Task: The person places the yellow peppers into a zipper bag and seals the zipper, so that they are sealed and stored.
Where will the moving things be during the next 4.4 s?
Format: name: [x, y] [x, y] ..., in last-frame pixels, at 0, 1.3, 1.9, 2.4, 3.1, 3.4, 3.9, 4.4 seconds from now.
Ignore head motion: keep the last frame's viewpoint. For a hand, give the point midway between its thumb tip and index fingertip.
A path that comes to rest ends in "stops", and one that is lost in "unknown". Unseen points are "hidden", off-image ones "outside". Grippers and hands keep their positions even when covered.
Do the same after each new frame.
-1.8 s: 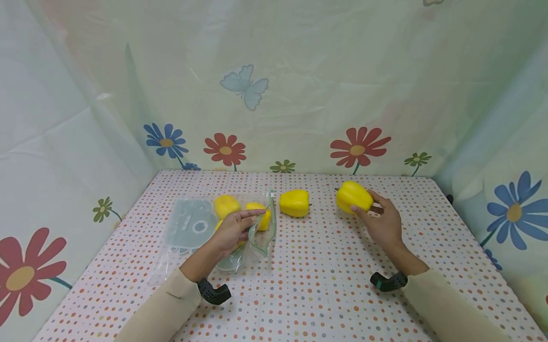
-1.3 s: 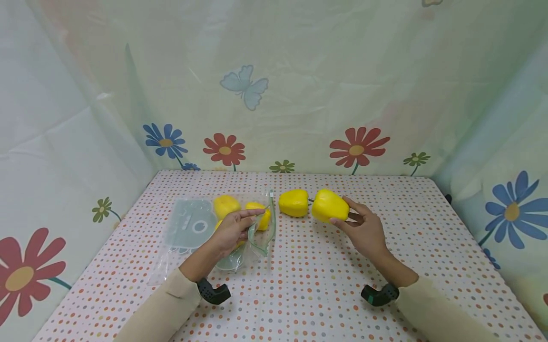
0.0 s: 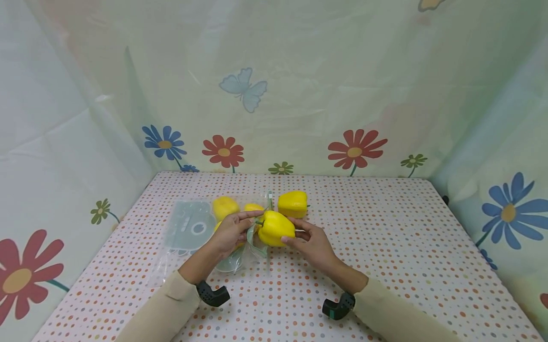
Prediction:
yellow bell pepper: [276, 229] [273, 236] [269, 234] [266, 233] stops
right hand: [296, 227] [292, 233] [285, 232] [282, 231] [278, 231] [283, 230] stops

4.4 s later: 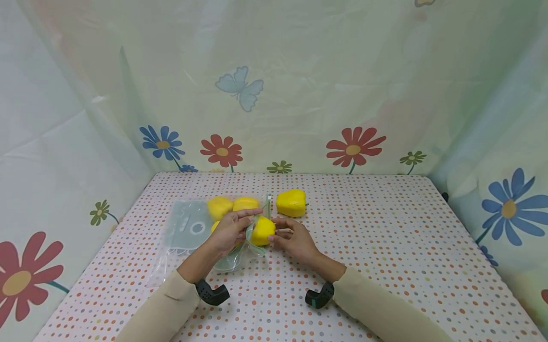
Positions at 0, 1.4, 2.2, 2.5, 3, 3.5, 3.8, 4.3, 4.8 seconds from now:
right hand: [283, 229] [273, 229] [269, 230] [269, 229] [285, 219] [311, 193] [312, 196] [310, 199] [314, 200]

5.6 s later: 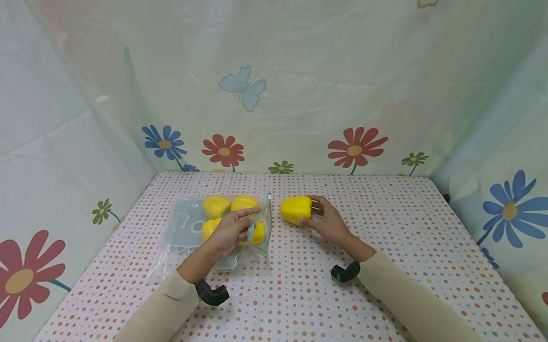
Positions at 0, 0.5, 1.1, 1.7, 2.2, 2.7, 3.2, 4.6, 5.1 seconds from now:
yellow bell pepper: [296, 210] [292, 213] [282, 223] [278, 225] [273, 225] [271, 226] [267, 226] [262, 228] [261, 229]
right hand: [316, 207] [309, 209] [302, 220] [298, 224] [292, 224] [288, 225] [283, 224] [279, 223] [277, 225]

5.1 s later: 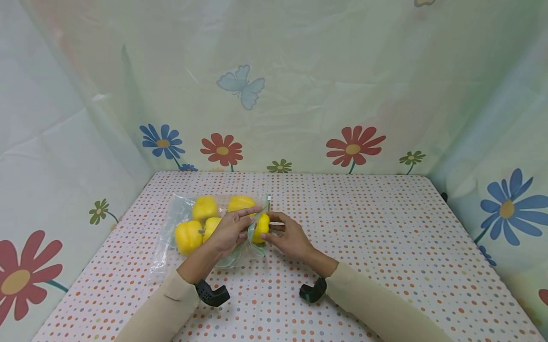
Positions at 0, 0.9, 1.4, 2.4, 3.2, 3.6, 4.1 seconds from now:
yellow bell pepper: [259, 228] [256, 229] [256, 229] [251, 233] [246, 234] stops
left hand: [269, 212] [269, 212] [269, 213] [268, 213] [269, 213] [271, 214] [279, 231]
right hand: [276, 224] [271, 225] [270, 226] [266, 229] [283, 223] [286, 213] [281, 201]

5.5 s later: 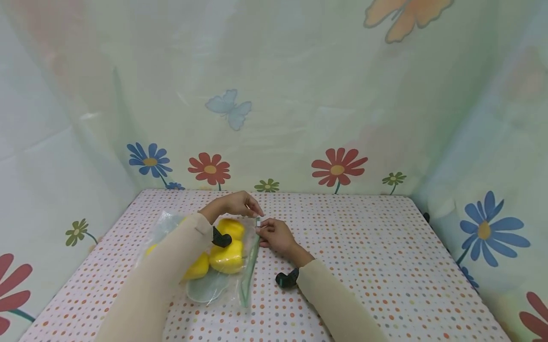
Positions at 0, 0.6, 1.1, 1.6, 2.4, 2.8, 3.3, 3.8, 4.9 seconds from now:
right hand: [270, 229] [270, 229] [270, 227] [270, 227] [272, 225] [270, 224] [270, 227] [269, 236] [264, 267]

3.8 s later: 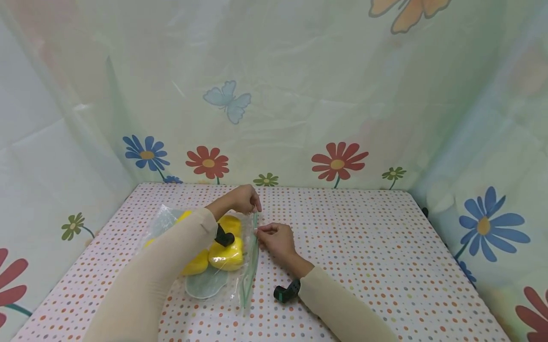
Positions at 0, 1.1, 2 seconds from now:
right hand: [268, 231] [263, 261] [258, 295]

